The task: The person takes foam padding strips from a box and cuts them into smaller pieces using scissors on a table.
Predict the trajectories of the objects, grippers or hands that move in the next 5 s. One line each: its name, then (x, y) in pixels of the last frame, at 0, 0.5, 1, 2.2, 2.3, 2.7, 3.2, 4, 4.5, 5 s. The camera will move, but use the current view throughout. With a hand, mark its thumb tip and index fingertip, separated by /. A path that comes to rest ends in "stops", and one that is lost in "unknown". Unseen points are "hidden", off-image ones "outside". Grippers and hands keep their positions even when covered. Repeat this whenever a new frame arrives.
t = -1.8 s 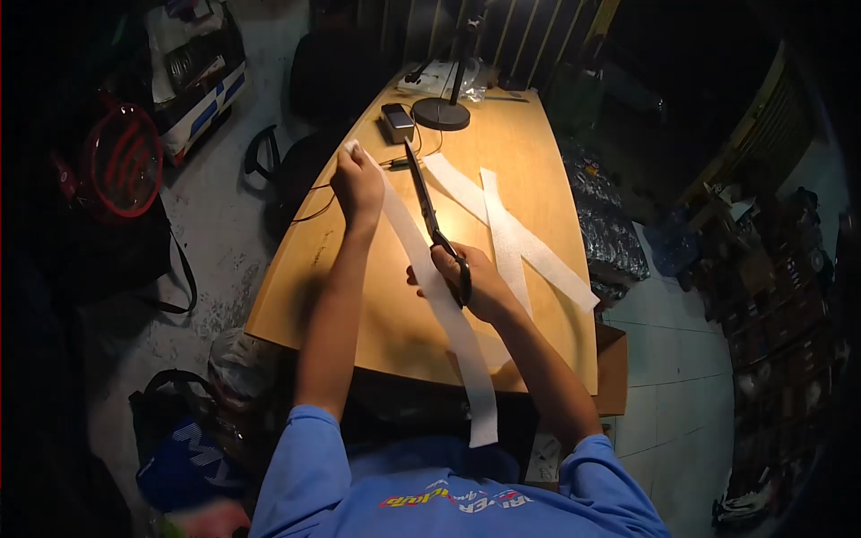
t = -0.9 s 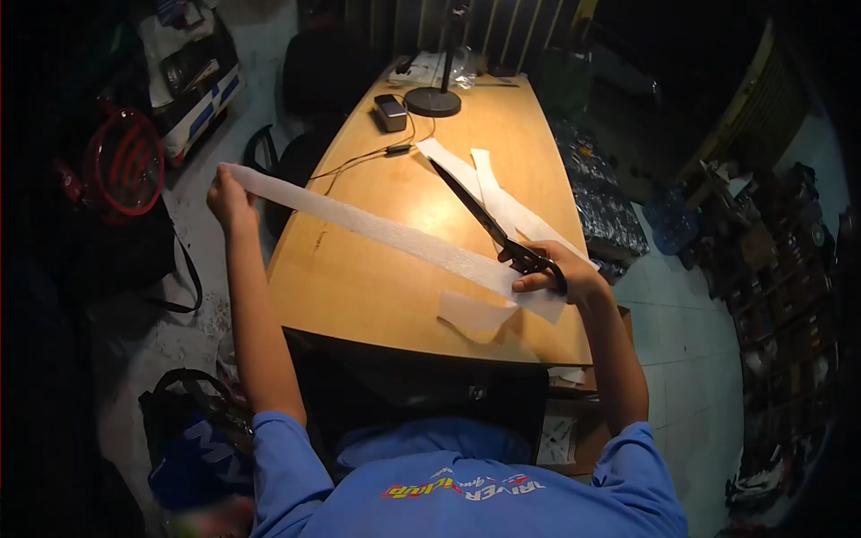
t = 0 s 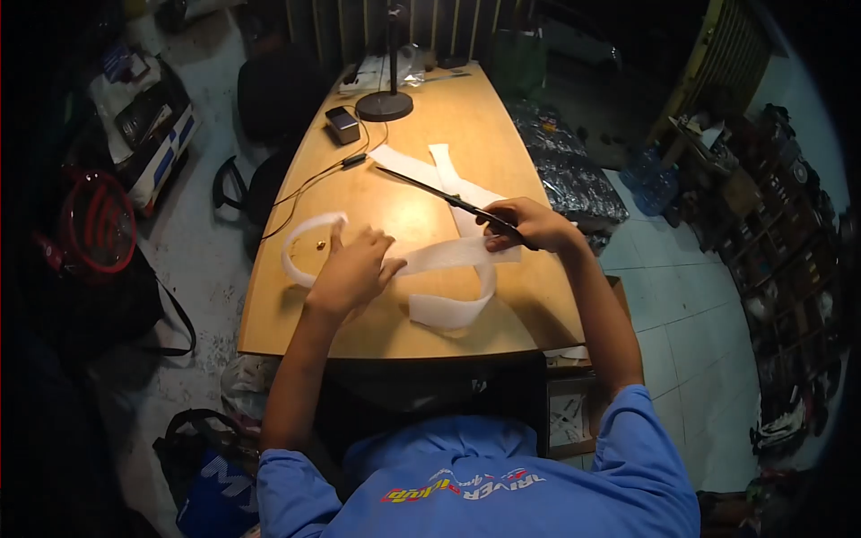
black scissors: (460, 204) (471, 171) (485, 185) (410, 259) (408, 259) (438, 194) (482, 170) (456, 264) (421, 261) (419, 268)
white foam strip: (383, 268) (363, 252) (300, 198) (352, 218) (352, 221) (330, 320) (375, 292) (315, 207) (360, 218) (351, 236)
left hand: (396, 264)/(388, 245) (371, 245)/(368, 247) (300, 191)/(306, 195) (355, 203)/(362, 211) (353, 205)/(359, 212) (401, 253)/(394, 244) (389, 298)/(388, 294) (314, 206)/(321, 212) (355, 224)/(360, 227) (354, 231)/(360, 234)
right hand: (488, 248)/(483, 230) (480, 217)/(480, 198) (489, 239)/(489, 221) (418, 306)/(418, 301) (418, 306)/(417, 302) (422, 261)/(435, 245) (461, 230)/(471, 207) (467, 326)/(467, 303) (433, 326)/(437, 303) (430, 325)/(435, 311)

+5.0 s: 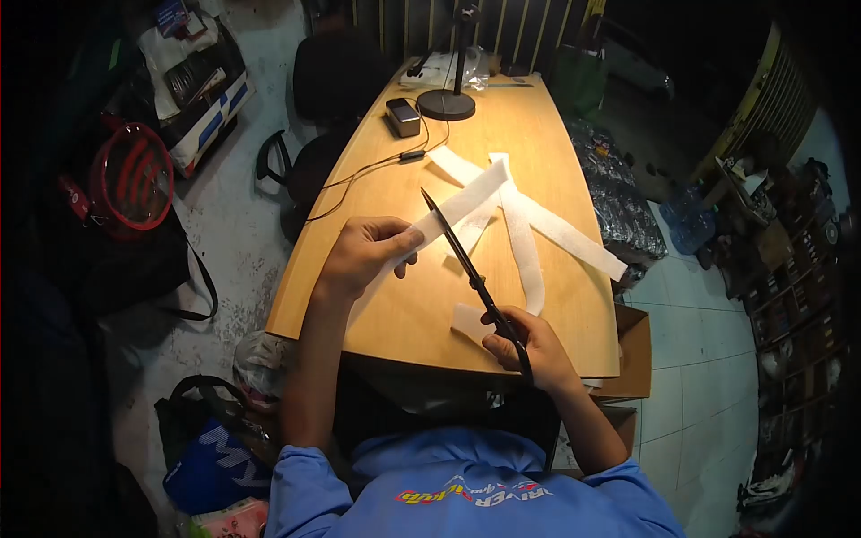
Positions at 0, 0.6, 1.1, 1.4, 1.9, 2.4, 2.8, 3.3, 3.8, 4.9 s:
black scissors: (478, 282) (511, 206) (586, 174) (558, 243) (492, 275) (484, 285) (474, 283) (508, 222) (432, 255) (441, 261)
white foam strip: (414, 238) (457, 296) (458, 268) (418, 203) (464, 207) (448, 231) (397, 265) (380, 263) (355, 248) (372, 197)
bunch of short foam pieces: (468, 238) (468, 238) (468, 238) (468, 238) (468, 238) (468, 238) (468, 238) (468, 238) (468, 238) (436, 213)
left hand: (420, 235)/(422, 237) (471, 292)/(467, 295) (430, 283)/(429, 286) (394, 229)/(397, 232) (441, 227)/(442, 230) (438, 236)/(439, 241) (410, 241)/(415, 245) (376, 256)/(383, 249) (349, 246)/(351, 239) (368, 193)/(364, 191)
right hand: (482, 342)/(485, 327) (490, 277)/(504, 252) (552, 229)/(567, 210) (545, 305)/(549, 281) (495, 348)/(499, 314) (490, 347)/(494, 323) (487, 336)/(490, 321) (513, 278)/(524, 257) (458, 292)/(456, 263) (447, 218)/(481, 193)

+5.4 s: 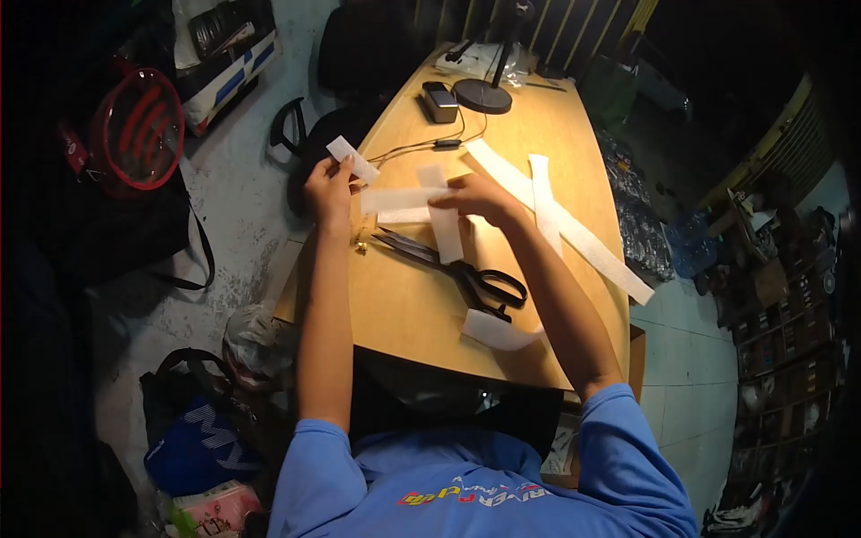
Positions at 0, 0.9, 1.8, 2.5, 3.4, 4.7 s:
white foam strip: (352, 160) (383, 183) (517, 141) stops
white foam strip: (550, 242) (550, 242) (550, 242) (550, 242) (550, 242) (521, 237)
bunch of short foam pieces: (428, 208) (461, 151) (692, 395) (590, 473) (577, 444) hidden
left hand: (351, 156)/(349, 157) (382, 181)/(379, 171) (503, 119)/(501, 116) (500, 183)/(500, 167) (581, 258)/(600, 235) (518, 272)/(519, 256)
right hand: (434, 205)/(443, 200) (471, 146)/(475, 144) (694, 407)/(692, 401) (594, 481)/(591, 484) (612, 478)/(609, 478) (645, 207)/(620, 194)

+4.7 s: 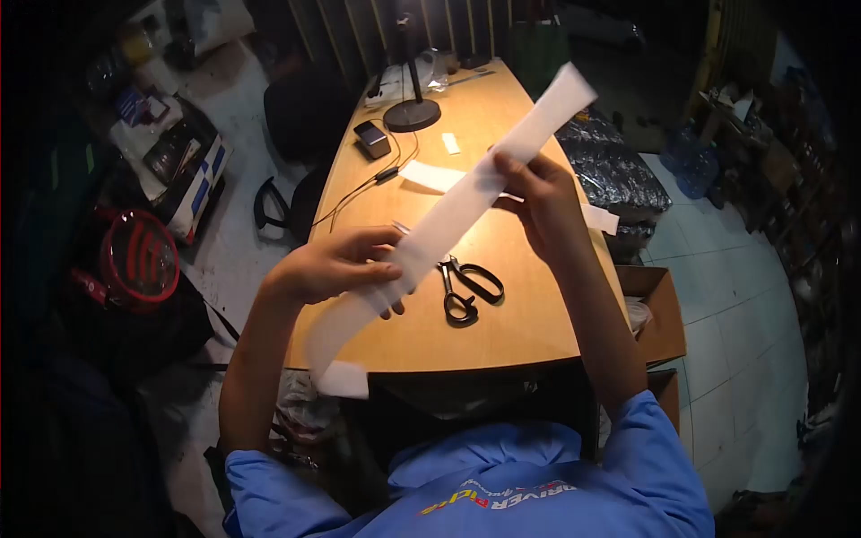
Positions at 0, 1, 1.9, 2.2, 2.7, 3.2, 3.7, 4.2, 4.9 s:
black scissors: (448, 265) (448, 265) (471, 286) (504, 284) (493, 291) (484, 289) (482, 292) (485, 285) (558, 177)
white foam strip: (433, 235) (408, 256) (394, 248) (398, 246) (413, 260) (415, 269) (416, 272) (390, 288) (436, 291)
left hand: (397, 272)/(412, 256) (449, 232)/(445, 217) (417, 222)/(420, 228) (420, 221)/(426, 229) (438, 231)/(444, 237) (441, 236)/(447, 243) (443, 239)/(447, 248) (442, 242)/(445, 249) (457, 290)/(448, 292)
right hand: (508, 156)/(493, 156) (483, 230)/(484, 225) (482, 303)/(487, 305) (511, 323)/(511, 313) (497, 341)/(502, 318) (486, 330)/(492, 314) (482, 330)/(489, 321) (484, 325)/(496, 319) (544, 228)/(555, 205)

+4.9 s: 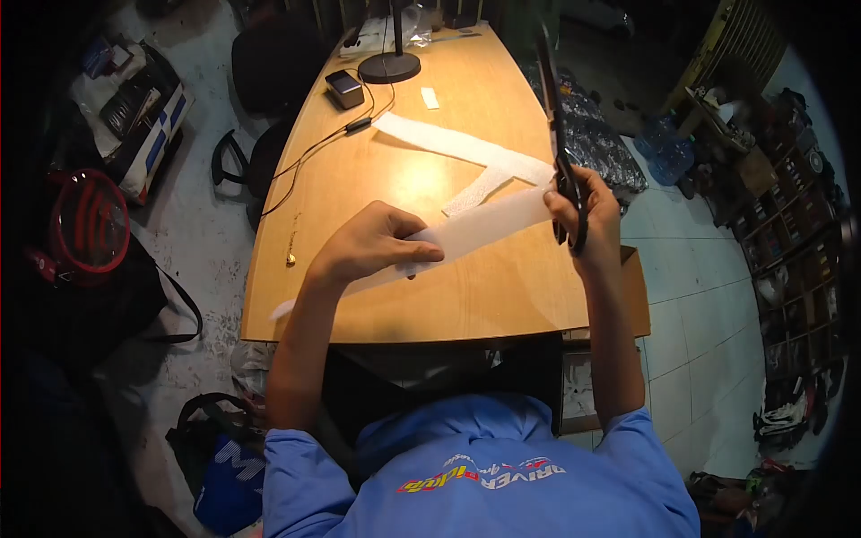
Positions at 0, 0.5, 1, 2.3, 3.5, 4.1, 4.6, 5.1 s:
black scissors: (560, 141) (563, 199) (498, 247) (464, 160) (479, 255) (459, 264) (453, 269) (534, 229)
white foam strip: (414, 253) (385, 186) (425, 184) (421, 268) (400, 197) (391, 250) (370, 262) (431, 96)
left hand: (443, 253)/(431, 255) (390, 189)/(393, 195) (434, 183)/(435, 188) (460, 243)/(451, 238) (396, 192)/(400, 194) (410, 222)/(410, 227) (385, 221)/(388, 231) (420, 82)/(422, 89)
right hand: (545, 193)/(555, 170) (564, 263)/(569, 237) (516, 326)/(519, 281) (466, 228)/(476, 206) (499, 329)/(503, 285) (479, 322)/(488, 297) (477, 321)/(488, 298) (542, 283)/(542, 269)

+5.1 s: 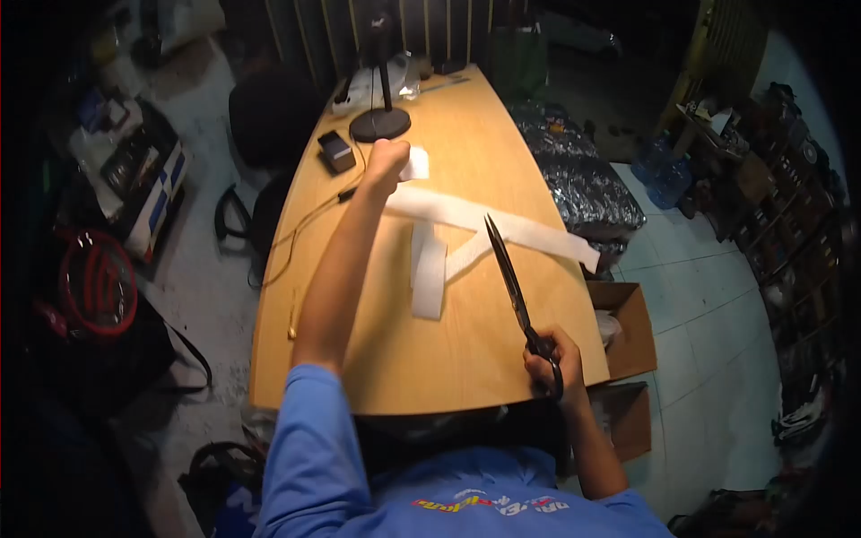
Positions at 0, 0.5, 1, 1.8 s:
black scissors: (519, 307) (530, 304) (537, 306) (467, 299)
white foam strip: (417, 163) (435, 145) stops
bunch of short foam pieces: (436, 266) (436, 266) (464, 254) (358, 305)
left hand: (404, 150)/(408, 157) (456, 261)/(410, 247) (463, 275)/(439, 259) (360, 312)/(382, 293)
right hand: (528, 359)/(530, 341) (537, 352)/(536, 336) (540, 349)/(538, 336) (476, 345)/(495, 316)

